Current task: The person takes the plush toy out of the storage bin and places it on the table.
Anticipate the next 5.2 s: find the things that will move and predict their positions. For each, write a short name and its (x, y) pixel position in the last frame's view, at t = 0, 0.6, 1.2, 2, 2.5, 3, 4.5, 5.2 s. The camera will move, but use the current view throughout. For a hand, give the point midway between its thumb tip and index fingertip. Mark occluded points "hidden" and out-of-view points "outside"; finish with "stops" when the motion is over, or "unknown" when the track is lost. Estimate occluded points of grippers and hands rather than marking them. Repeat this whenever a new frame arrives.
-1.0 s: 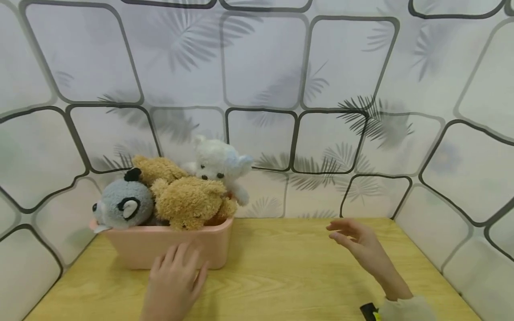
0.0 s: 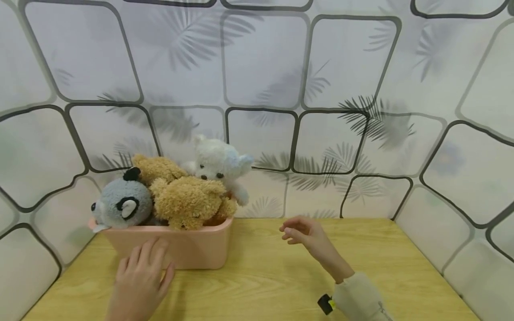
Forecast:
tan teddy bear: (191, 202) (191, 202) (191, 202) (191, 202) (191, 202) (191, 202) (176, 201) (184, 200)
right hand: (284, 227) (272, 213) (252, 205) (237, 197) (231, 197) (221, 194) (189, 196) (193, 203)

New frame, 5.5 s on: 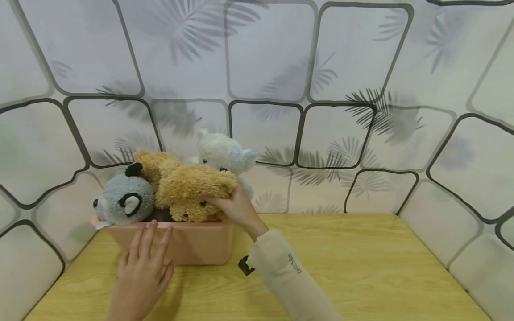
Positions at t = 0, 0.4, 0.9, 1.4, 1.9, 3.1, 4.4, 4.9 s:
tan teddy bear: (194, 193) (210, 190) (221, 192) (229, 192) (236, 192) (264, 196) hidden (305, 193)
right hand: (204, 193) (230, 187) (253, 201) unknown

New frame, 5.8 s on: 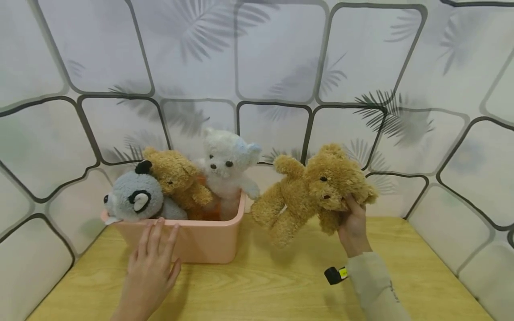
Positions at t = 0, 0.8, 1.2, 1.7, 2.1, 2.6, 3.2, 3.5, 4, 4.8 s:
tan teddy bear: (313, 191) (304, 193) (298, 192) (292, 188) (286, 191) stops
right hand: (347, 185) (332, 187) (323, 183) (311, 179) (302, 177) (309, 173) (309, 171) (308, 173) (326, 172) (321, 170)

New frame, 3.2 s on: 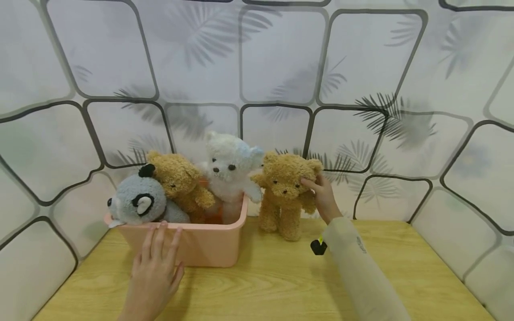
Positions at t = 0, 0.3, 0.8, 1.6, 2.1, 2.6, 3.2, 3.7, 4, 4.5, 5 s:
right hand: (311, 173) (310, 176) (328, 174) (323, 172) (298, 174) (275, 178) (259, 177) (252, 175) (252, 174) (243, 174) (233, 172)

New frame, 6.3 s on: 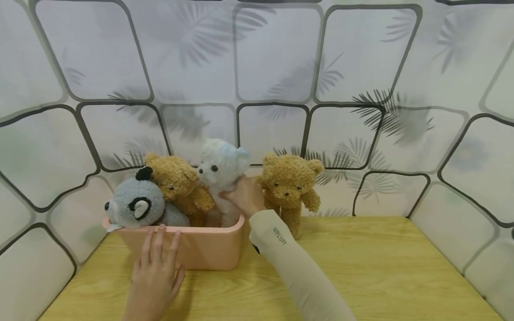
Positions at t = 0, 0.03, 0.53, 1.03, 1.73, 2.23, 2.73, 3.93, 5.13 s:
white teddy bear: (222, 181) (222, 181) (220, 184) (228, 183) (237, 186) (246, 189) (256, 192) (292, 203) (337, 218)
right hand: (227, 189) (227, 189) (226, 196) (232, 186) (238, 195) unknown

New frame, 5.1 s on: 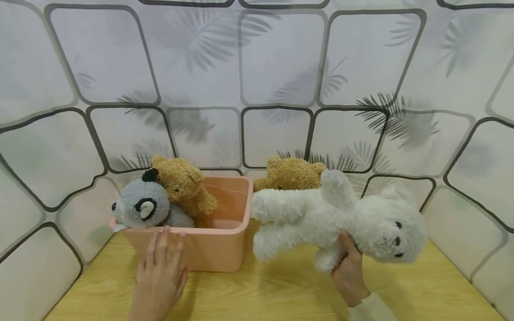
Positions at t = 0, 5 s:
white teddy bear: (341, 220) (344, 197)
right hand: (340, 221) (349, 194)

